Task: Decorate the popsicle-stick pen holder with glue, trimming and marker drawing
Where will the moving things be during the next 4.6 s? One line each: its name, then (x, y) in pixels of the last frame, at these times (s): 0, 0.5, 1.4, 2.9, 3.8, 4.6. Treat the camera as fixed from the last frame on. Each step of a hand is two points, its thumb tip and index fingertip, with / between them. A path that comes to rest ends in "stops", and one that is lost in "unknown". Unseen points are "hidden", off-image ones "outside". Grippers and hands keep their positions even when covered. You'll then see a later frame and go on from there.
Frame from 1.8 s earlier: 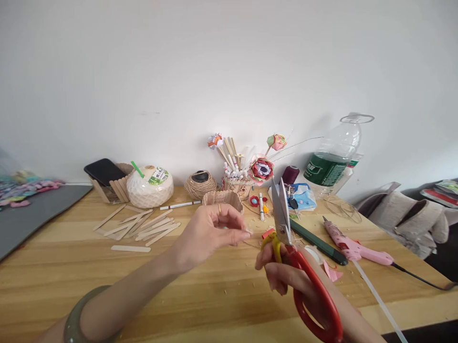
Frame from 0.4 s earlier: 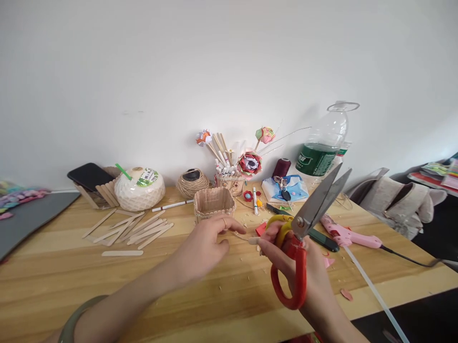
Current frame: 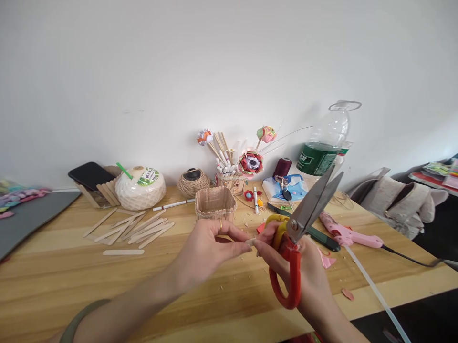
red and yellow scissors: (293, 233) (269, 255) (260, 254) (261, 256) (260, 257) (261, 260)
small popsicle-stick piece: (250, 242) (240, 221) (237, 221) (237, 225) (235, 226) (240, 234)
left hand: (255, 245)/(253, 245) (241, 222)/(235, 220) (237, 219)/(234, 221) (237, 225)/(237, 229) (236, 227)/(238, 232) (244, 233)/(245, 239)
right hand: (250, 239)/(263, 242) (253, 273)/(253, 262) (244, 272)/(252, 269) (246, 270)/(265, 277) (245, 272)/(256, 278) (250, 277)/(260, 281)

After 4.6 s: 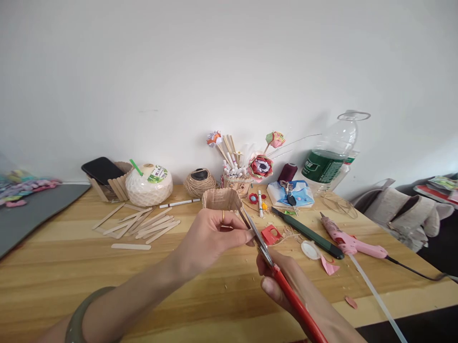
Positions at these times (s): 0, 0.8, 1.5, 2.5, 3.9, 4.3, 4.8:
red and yellow scissors: (270, 261) (281, 255) (243, 221) (245, 226) (241, 230) (256, 218) (257, 208)
small popsicle-stick piece: (252, 234) (256, 237) (226, 231) (224, 241) (223, 242) (224, 258) (224, 262)
left hand: (255, 234)/(257, 240) (257, 237)/(257, 246) (228, 232)/(227, 230) (226, 238)/(221, 241) (222, 240)/(218, 242) (229, 257)/(220, 257) (228, 262)/(220, 262)
right hand: (262, 277)/(267, 282) (260, 260)/(273, 273) (230, 234)/(235, 229) (222, 239)/(233, 238) (214, 243)/(230, 243) (232, 228)/(239, 230) (237, 215)/(245, 225)

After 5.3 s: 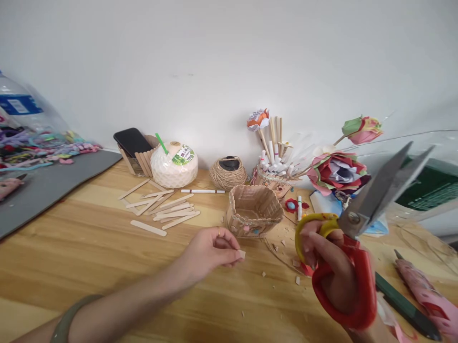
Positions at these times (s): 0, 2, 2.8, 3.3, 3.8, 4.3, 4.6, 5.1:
red and yellow scissors: (348, 234) hidden (285, 312) (284, 227) (298, 227) (290, 235) (291, 235) (300, 239)
decorated popsicle-stick pen holder: (254, 212) (254, 212) (254, 212) (254, 212) (242, 209) (237, 207) stops
left hand: (249, 256)/(236, 250) (241, 315)/(235, 319) (243, 248)/(231, 266) (212, 209)/(212, 201) (220, 208)/(218, 196) (208, 216)/(214, 193) (216, 222)/(215, 192) (196, 196)/(195, 183)

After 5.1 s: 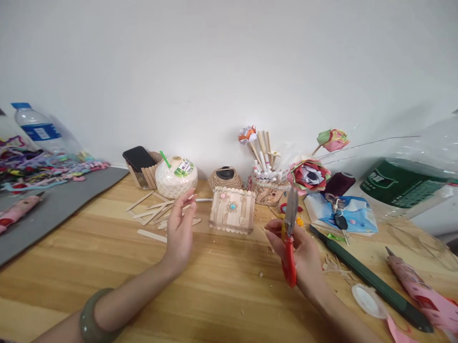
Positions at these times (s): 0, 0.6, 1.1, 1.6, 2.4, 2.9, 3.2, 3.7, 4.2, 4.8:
red and yellow scissors: (289, 237) (260, 281) (264, 279) (259, 280) (269, 265) (268, 261) (268, 260) (269, 256) (259, 257) (257, 261)
small popsicle-stick piece: hidden hidden hidden hidden (245, 263) (247, 263) (246, 265) (235, 240) (225, 225) (228, 225)
left hand: (196, 203)/(195, 192) (243, 264)/(248, 264) (246, 264)/(245, 262) (245, 266)/(248, 272) (249, 264)/(242, 264) (249, 263)/(242, 262) (249, 265)/(242, 263) (237, 240)/(232, 241) (228, 225)/(222, 223) (231, 225)/(226, 227)
right hand: (268, 233)/(269, 231) (259, 281)/(261, 284) (256, 279)/(256, 279) (257, 283)/(255, 281) (243, 264)/(251, 276) (239, 263)/(252, 274) (238, 265)/(251, 273) (245, 261)/(252, 270) (241, 268)/(247, 280) (235, 279)/(250, 281)

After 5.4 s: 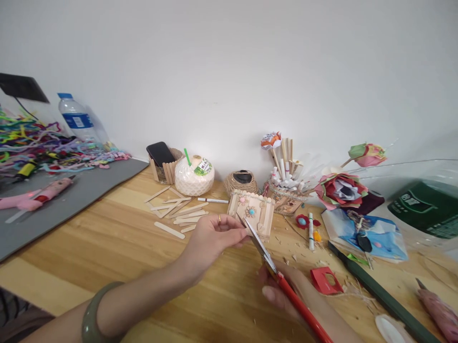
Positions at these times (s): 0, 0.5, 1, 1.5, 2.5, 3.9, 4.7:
red and yellow scissors: (275, 272) (275, 271) (274, 271) (273, 271) (274, 272) (267, 278) (267, 277)
small popsicle-stick piece: (249, 232) (249, 232) (248, 233) (247, 232) (247, 233) (240, 241) (240, 241)
left hand: (252, 233)/(246, 234) (251, 230)/(246, 232) (253, 233)/(247, 234) (250, 232)/(247, 234) (247, 232)/(245, 235) (238, 237)/(235, 249) (239, 238)/(236, 250)
right hand: (255, 286)/(268, 292) (254, 285)/(273, 293) (253, 284)/(273, 295) (251, 282)/(273, 294) (251, 279)/(277, 296) (248, 287)/(271, 302) (248, 286)/(272, 302)

